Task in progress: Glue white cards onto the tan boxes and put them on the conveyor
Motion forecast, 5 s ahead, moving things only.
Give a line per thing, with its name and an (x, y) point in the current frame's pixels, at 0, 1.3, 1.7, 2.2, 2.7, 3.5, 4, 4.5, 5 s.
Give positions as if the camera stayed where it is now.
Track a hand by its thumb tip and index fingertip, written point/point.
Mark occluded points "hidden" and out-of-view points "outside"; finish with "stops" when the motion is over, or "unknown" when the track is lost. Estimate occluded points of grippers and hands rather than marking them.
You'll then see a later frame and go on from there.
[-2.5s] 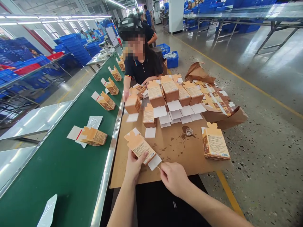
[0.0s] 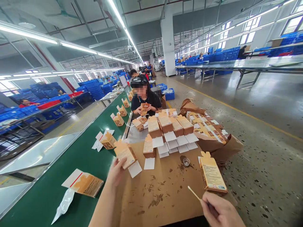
cotton swab: hidden (158, 204) (178, 203) (178, 215) (177, 216) (186, 214) (195, 172) (189, 160) (164, 206)
tan box with white flaps: (125, 154) (141, 181) (146, 189) (120, 190) (76, 205) (111, 160) stops
tan box with white flaps: hidden (127, 148) (127, 148) (127, 148) (127, 148) (127, 148) (107, 167) (122, 210) (140, 178)
left hand: (129, 154)/(125, 155) (147, 190)/(138, 184) (152, 201)/(140, 190) (125, 197)/(108, 193) (91, 209)/(64, 213) (112, 154)/(109, 156) (113, 169)/(108, 165) (101, 218)/(118, 195) (146, 185)/(137, 181)

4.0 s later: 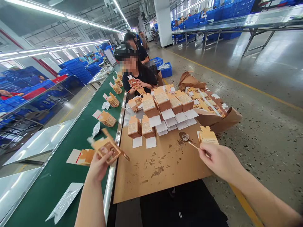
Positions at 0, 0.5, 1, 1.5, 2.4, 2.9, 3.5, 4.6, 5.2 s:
cotton swab: (194, 146) (188, 135) (166, 174) (173, 169) (179, 179) (185, 171) (192, 142) (161, 172) (175, 177)
tan box with white flaps: (107, 149) (127, 182) (140, 156) (146, 163) (77, 191) (93, 143) stops
tan box with white flaps: (134, 127) (134, 127) (134, 127) (134, 127) (134, 127) (134, 127) (122, 140) (137, 161) (145, 166)
left hand: (113, 150)/(109, 147) (110, 188)/(124, 170) (147, 160)/(139, 157) (155, 171)/(142, 162) (95, 188)/(68, 202) (99, 174)/(83, 179) (124, 144)/(122, 146) (149, 167)/(139, 161) (154, 172)/(140, 167)
right hand: (199, 150)/(207, 158) (193, 136)/(197, 141) (171, 176)/(174, 186) (179, 172)/(182, 184) (185, 180)/(194, 193) (190, 174)/(199, 186) (197, 143)/(204, 150) (166, 172)/(167, 182) (182, 180)/(190, 190)

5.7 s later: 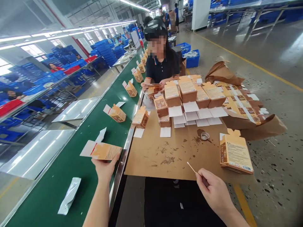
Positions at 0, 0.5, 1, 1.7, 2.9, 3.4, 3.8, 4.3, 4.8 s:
cotton swab: (192, 168) (188, 164) (201, 172) (207, 135) (187, 167) (189, 172) (183, 166) (192, 164) (210, 138)
tan box with white flaps: (105, 151) (105, 144) (123, 110) stops
tan box with white flaps: (140, 117) (140, 117) (140, 117) (148, 150) (165, 152) (112, 157) (95, 150) stops
tan box with white flaps: hidden hidden hidden hidden (144, 119) (144, 119) (144, 119) (145, 118) (144, 144)
left hand: (122, 154)/(103, 155) (117, 150)/(102, 150) (135, 116)/(132, 117) (150, 153)/(146, 147) (162, 158)/(150, 150) (121, 159)/(104, 161) (102, 159)/(80, 166) (150, 117)/(140, 112) (144, 150)/(142, 143)
right hand: (197, 173)/(203, 185) (192, 170)/(200, 181) (208, 177)/(216, 194) (210, 137)/(212, 143) (194, 171)/(196, 183) (195, 177)/(204, 189) (191, 170)/(200, 181) (201, 167)/(209, 180) (217, 139)/(219, 147)

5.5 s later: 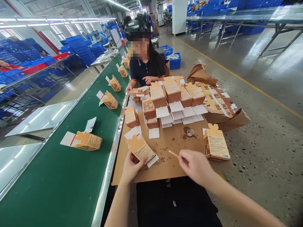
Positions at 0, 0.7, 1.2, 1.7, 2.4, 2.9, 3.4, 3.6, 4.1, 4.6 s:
cotton swab: (173, 154) (175, 165) (176, 170) (182, 166) (187, 164) (189, 159) (182, 159) (183, 155) (159, 167) (175, 161)
tan box with white flaps: (141, 149) (146, 155) (145, 154) (71, 176) (92, 136) stops
tan box with white flaps: hidden hidden hidden hidden (128, 110) (123, 118) (124, 178) (121, 175) (141, 148) (147, 154)
left hand: (146, 156)/(139, 151) (151, 162)/(140, 153) (152, 161)/(141, 152) (95, 170)/(75, 178) unknown
right hand: (180, 155)/(184, 164) (180, 169)/(183, 178) (182, 174)/(189, 183) (186, 170)/(194, 180) (192, 167)/(200, 178) (193, 164)/(203, 176) (189, 163)/(195, 173) (190, 158)/(196, 168) (164, 167)/(165, 175) (180, 165)/(182, 176)

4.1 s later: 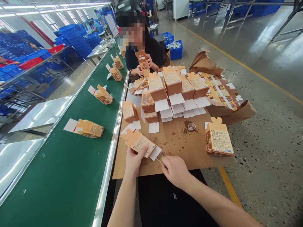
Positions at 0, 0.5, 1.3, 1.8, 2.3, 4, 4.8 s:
cotton swab: (159, 161) (175, 156) (175, 158) (183, 154) (190, 145) (181, 163) (179, 162)
tan box with white flaps: (140, 143) (148, 149) (118, 120) (88, 90) stops
tan box with white flaps: (130, 112) (130, 112) (130, 112) (126, 109) (122, 121) (155, 154) (80, 114)
left hand: (147, 145)/(140, 142) (156, 154)/(141, 147) unknown
right hand: (164, 162)/(165, 169) (181, 159)/(183, 170) (181, 162)/(188, 172) (187, 158)/(193, 169) (195, 149)/(200, 161) (187, 167)/(191, 180) (183, 167)/(189, 177)

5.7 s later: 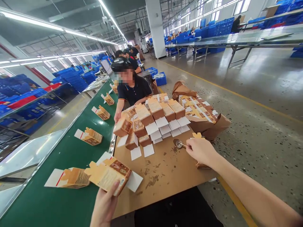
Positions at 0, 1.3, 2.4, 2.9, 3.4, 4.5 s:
cotton swab: (182, 144) (174, 180) (176, 185) (185, 174) (187, 153) (161, 186)
tan box with white flaps: (109, 175) (144, 178) (63, 206) (64, 187) stops
tan box with white flaps: hidden hidden hidden (112, 135) hidden (139, 170)
left hand: (118, 177)/(113, 171) (157, 185)/(142, 178) (88, 194)/(60, 213) (99, 154)/(97, 153) unknown
right hand: (190, 147)/(191, 153) (180, 184)/(185, 194) (178, 192)/(190, 198) (188, 179)/(199, 191) (193, 157)/(198, 166) (166, 187)/(168, 195)

